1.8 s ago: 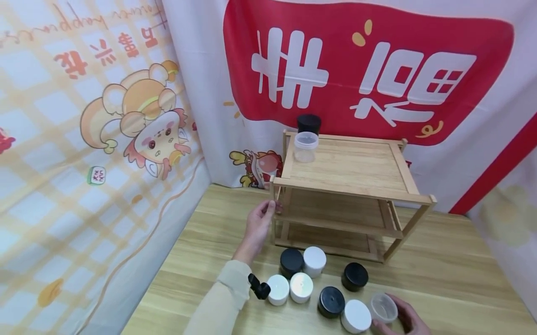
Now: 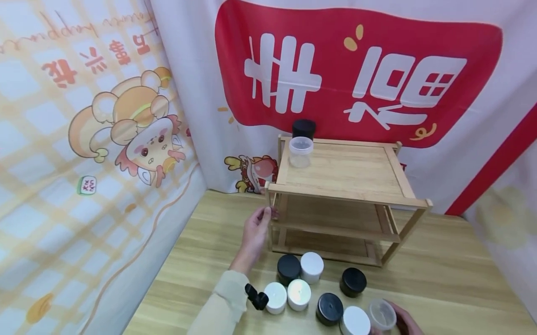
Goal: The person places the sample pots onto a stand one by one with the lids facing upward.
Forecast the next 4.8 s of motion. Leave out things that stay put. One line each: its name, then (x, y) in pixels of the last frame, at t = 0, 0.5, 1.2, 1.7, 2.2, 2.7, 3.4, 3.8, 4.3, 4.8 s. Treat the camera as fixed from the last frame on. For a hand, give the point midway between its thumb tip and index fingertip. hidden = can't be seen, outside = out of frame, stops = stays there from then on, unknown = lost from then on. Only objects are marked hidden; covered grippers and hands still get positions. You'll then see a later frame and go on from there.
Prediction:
clear plastic sample pot: (381, 315) (381, 314) (388, 314) (397, 278) (371, 235) (349, 199) (323, 176) (308, 174) (301, 171) (299, 170)
right hand: (373, 313) (374, 312) (379, 308) (389, 273) (364, 230) (343, 194) (317, 171) (305, 168) (298, 167) (296, 165)

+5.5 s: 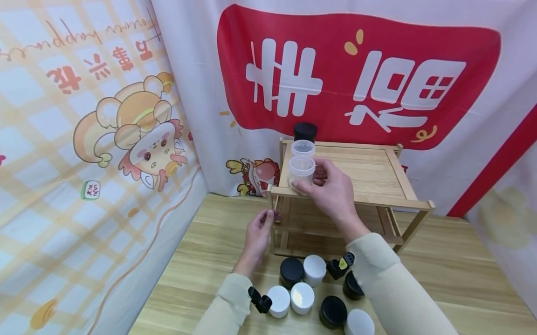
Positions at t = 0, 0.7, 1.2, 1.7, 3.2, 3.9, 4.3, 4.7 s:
right hand: (298, 171) (298, 172) (312, 159) (350, 178) (362, 273) (356, 275) (352, 279) (353, 280)

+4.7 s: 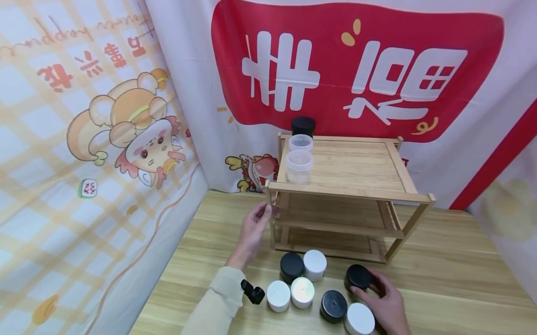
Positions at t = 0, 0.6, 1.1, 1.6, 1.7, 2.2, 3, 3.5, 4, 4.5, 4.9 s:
black sample pot: (357, 278) (357, 278) (357, 279) (357, 280) (357, 280) (358, 279) (370, 260) (370, 229) (364, 187) (346, 167) (335, 162)
right hand: (353, 276) (353, 276) (353, 275) (352, 276) (352, 275) (354, 275) (367, 255) (370, 224) (364, 179) (347, 158) (336, 154)

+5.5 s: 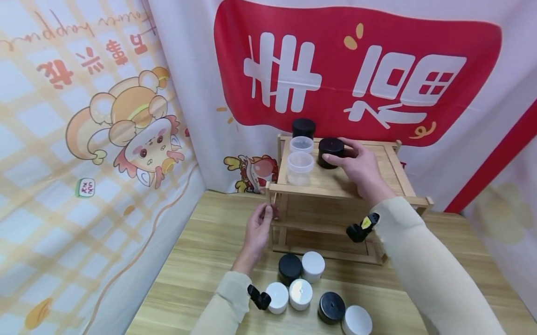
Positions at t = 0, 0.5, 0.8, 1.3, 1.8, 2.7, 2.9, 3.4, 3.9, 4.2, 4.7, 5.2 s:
black sample pot: (331, 153) (327, 148) (326, 145) (326, 143) stops
right hand: (329, 146) (326, 141) (325, 139) (325, 136) (325, 135) (328, 134) (328, 134) (329, 137) (343, 133) (352, 137) (389, 186) (390, 253)

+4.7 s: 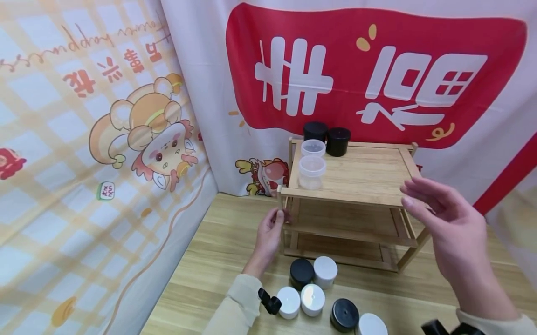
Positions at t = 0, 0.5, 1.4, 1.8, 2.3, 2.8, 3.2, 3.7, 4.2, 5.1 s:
white sample pot: (372, 326) (372, 326) (372, 326) (372, 326) (372, 326) (372, 327) (373, 325) (373, 324) (371, 323) (388, 282)
right hand: (403, 190) (405, 259) (375, 296) (368, 309) (365, 317) (364, 320) (370, 324) (367, 321) (363, 318) (379, 276)

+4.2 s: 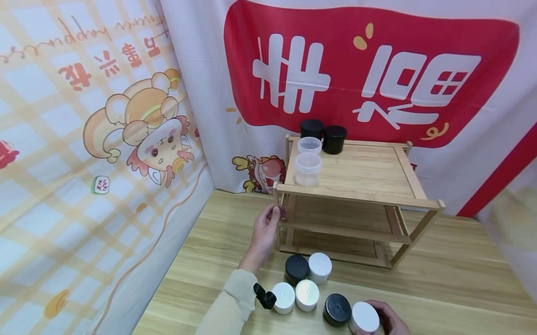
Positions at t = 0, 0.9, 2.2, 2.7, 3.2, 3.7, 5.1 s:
white sample pot: (364, 318) (381, 278) (377, 218) (367, 192) (358, 179) (356, 174) (340, 156)
right hand: (356, 313) (373, 272) (371, 210) (361, 185) (354, 169) (350, 163) (337, 150)

